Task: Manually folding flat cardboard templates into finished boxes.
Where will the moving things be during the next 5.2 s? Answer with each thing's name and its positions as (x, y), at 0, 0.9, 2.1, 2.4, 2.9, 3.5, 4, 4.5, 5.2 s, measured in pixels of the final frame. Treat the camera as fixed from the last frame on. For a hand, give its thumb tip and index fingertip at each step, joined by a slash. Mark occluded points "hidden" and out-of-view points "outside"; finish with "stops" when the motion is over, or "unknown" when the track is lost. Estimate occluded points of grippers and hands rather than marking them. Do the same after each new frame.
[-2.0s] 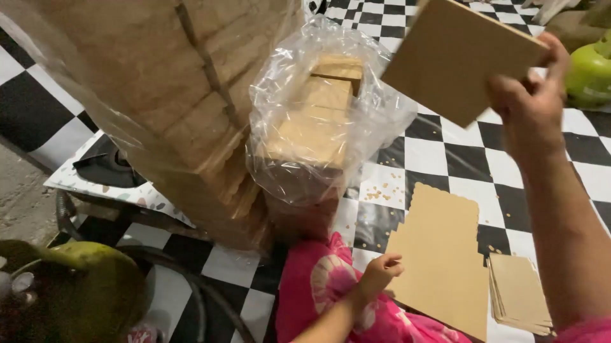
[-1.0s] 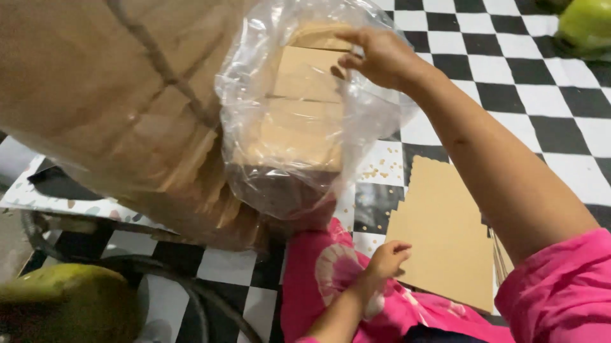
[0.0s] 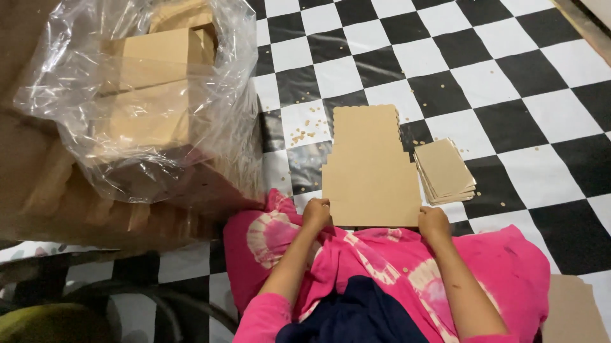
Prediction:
scalloped cardboard box template: (369, 170) (372, 171) (372, 169) (374, 163) (370, 163) (368, 163) (371, 163) (370, 161) (366, 158)
left hand: (325, 205)/(330, 205) (328, 206)/(331, 194) (335, 207)/(334, 199) (371, 223)/(364, 233) (346, 216)/(342, 199) (349, 216)/(351, 203) (355, 208)/(359, 205) (349, 203)/(355, 197) (362, 192)/(364, 185)
right hand: (423, 214)/(422, 209) (426, 214)/(421, 209) (414, 207)/(423, 202) (422, 195)/(425, 194) (406, 198)/(407, 192) (379, 211)/(382, 205) (399, 221)/(385, 198) (400, 199)/(397, 196) (399, 194)/(425, 183)

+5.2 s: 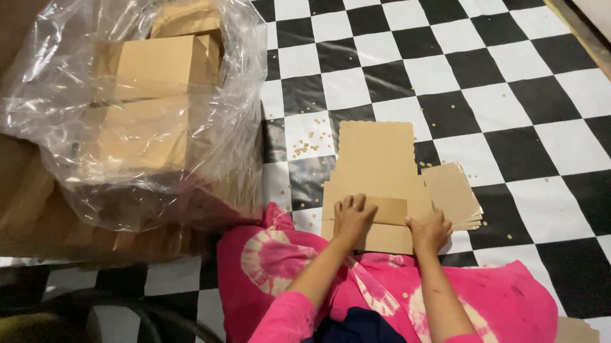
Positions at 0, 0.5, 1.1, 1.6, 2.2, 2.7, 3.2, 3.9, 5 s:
scalloped cardboard box template: (377, 178) (378, 175) (389, 160) (380, 182) (386, 196) (388, 195) (385, 192) (380, 201) (383, 202)
left hand: (370, 214)/(373, 207) (375, 217)/(379, 203) (379, 221)/(376, 214) (352, 230)/(352, 205) (380, 274)/(365, 225) (378, 218)/(376, 209) (366, 218)/(342, 194) (344, 208)/(340, 196) (362, 189)/(354, 179)
right hand: (408, 218)/(436, 208) (381, 218)/(394, 203) (403, 195)/(409, 193) (396, 218)/(403, 216) (393, 239)/(397, 221) (410, 227)/(415, 217) (419, 215)/(431, 203) (403, 207)/(406, 203) (409, 192)/(422, 184)

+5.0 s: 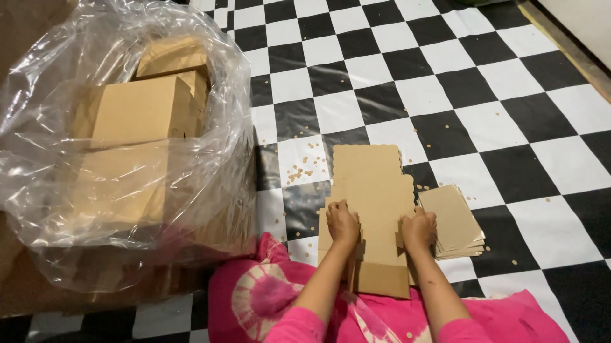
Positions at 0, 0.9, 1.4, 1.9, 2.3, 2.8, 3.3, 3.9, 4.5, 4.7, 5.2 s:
left hand: (355, 215)/(347, 205) (365, 199)/(352, 193) (356, 204)/(354, 188) (355, 189)/(358, 178) (353, 186)/(354, 170) (355, 187)/(355, 185) (357, 196)/(359, 183) (355, 185)/(353, 180) (358, 211)/(353, 210) (352, 209)/(346, 208) (349, 209)/(345, 205)
right hand: (403, 218)/(417, 209) (397, 204)/(398, 192) (397, 205)/(392, 188) (394, 188)/(388, 171) (392, 182)/(388, 167) (391, 185)/(389, 183) (384, 183)/(380, 179) (394, 184)/(395, 177) (406, 179)/(409, 179) (403, 201)/(401, 200) (394, 213)/(395, 206)

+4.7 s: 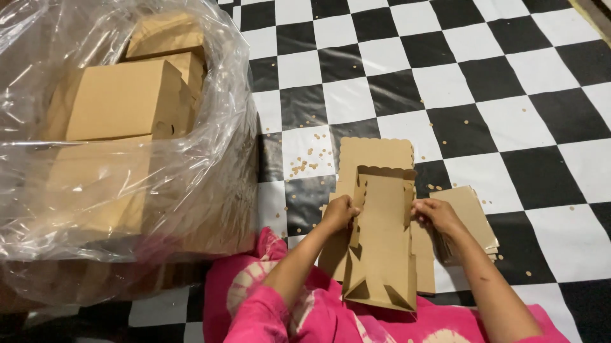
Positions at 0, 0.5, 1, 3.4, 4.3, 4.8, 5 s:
scalloped cardboard box template: (383, 236) (381, 228) (387, 244) (365, 229) stops
left hand: (359, 211)/(353, 208) (356, 210)/(352, 204) (356, 209)/(357, 210) outside (417, 244)/(417, 244) (423, 270)/(425, 267) (422, 272)/(428, 267)
right hand: (415, 205)/(414, 203) (405, 217)/(406, 209) (402, 216)/(401, 207) (435, 265)/(441, 253) (416, 253)/(429, 251) (421, 256)/(431, 257) (422, 255)/(432, 255)

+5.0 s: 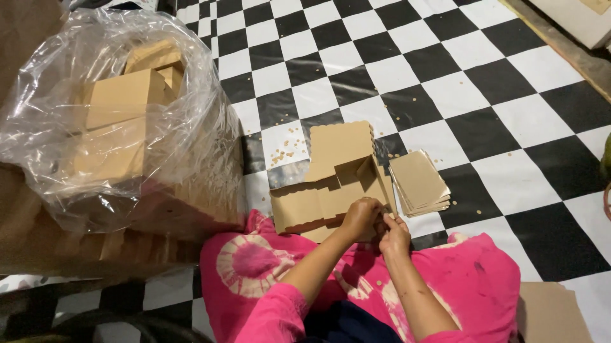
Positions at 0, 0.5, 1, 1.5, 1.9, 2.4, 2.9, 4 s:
left hand: (378, 218)/(382, 213) (378, 211)/(379, 209) (382, 219)/(382, 214) (372, 207)/(374, 211) (367, 213)/(369, 218) (332, 230)/(330, 229) (348, 204)/(349, 208) (361, 211)/(356, 198)
right hand: (385, 212)/(394, 211) (384, 211)/(398, 209) (383, 214)/(393, 210) (383, 213)/(392, 204) (373, 217)/(376, 217) (385, 215)/(390, 214) (371, 214)/(373, 212) (358, 213)/(374, 207)

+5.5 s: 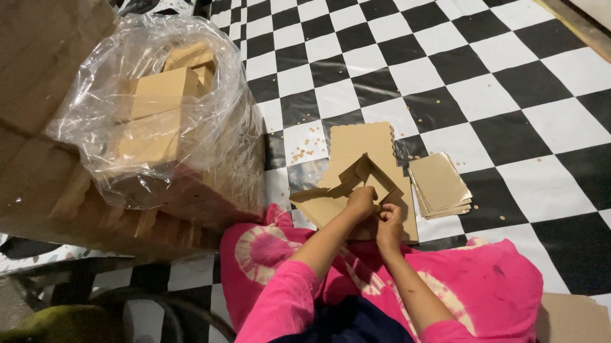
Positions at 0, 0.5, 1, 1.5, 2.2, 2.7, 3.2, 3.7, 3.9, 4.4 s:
scalloped cardboard box template: (350, 191) (349, 191) (349, 190) (352, 187) (352, 186) (351, 185) (365, 200) (357, 187) (348, 189) (344, 189)
left hand: (375, 206)/(376, 198) (371, 203)/(377, 193) (362, 205)/(360, 204) (367, 209)/(365, 207) (371, 205)/(368, 205) (369, 207)/(369, 203) (367, 235)/(360, 240) (380, 211)/(365, 210) (370, 221)/(364, 222) (367, 222)/(364, 215)
right hand: (375, 214)/(384, 207) (385, 204)/(378, 204) (376, 214)/(371, 207) (375, 209)/(383, 206) (376, 211)/(382, 207) (384, 223)/(380, 203) (404, 199)/(406, 184) (385, 219)/(387, 215) (386, 214)/(387, 206) (366, 223)/(380, 210)

